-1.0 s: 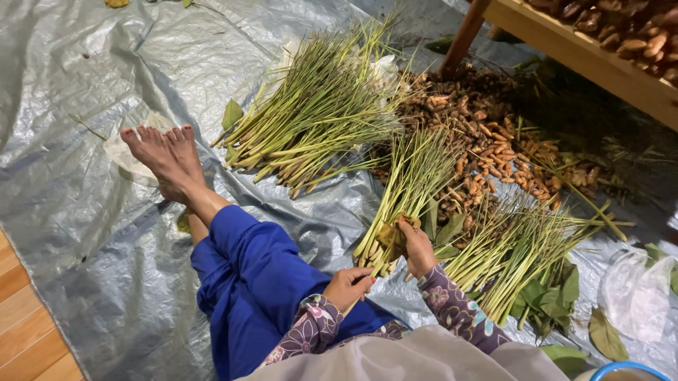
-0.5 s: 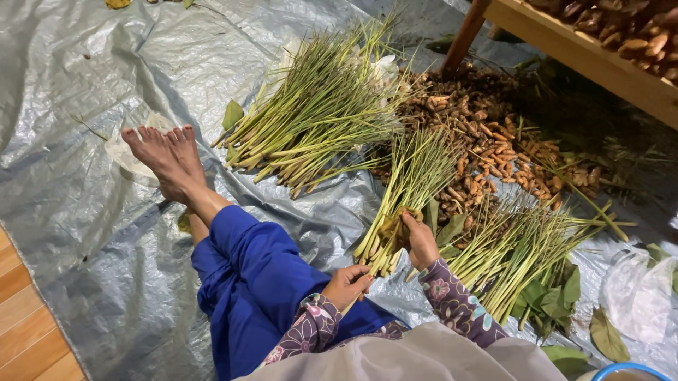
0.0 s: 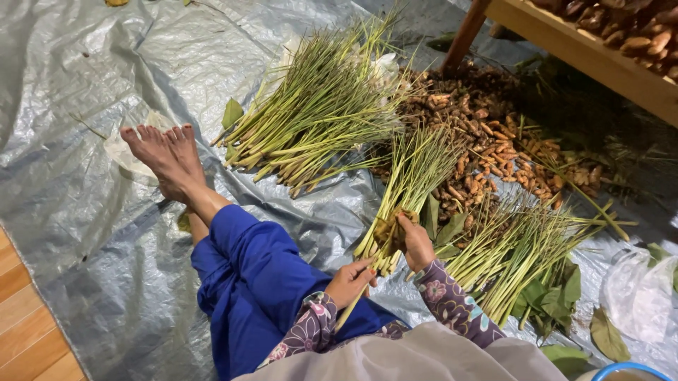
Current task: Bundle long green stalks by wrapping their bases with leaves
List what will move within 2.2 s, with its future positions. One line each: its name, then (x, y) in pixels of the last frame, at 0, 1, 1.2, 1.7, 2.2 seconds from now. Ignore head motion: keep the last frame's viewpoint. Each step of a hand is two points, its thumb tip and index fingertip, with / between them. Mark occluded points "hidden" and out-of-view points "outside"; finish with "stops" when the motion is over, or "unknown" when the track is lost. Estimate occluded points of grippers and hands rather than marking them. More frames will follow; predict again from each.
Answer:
wilted yellow-brown leaves: (391, 231) (416, 209) (424, 202) (435, 194) (453, 199)
right hand: (398, 216)/(394, 221) (428, 194)/(420, 199) (433, 188)/(421, 196) (448, 181)/(435, 185) (476, 187)/(467, 189)

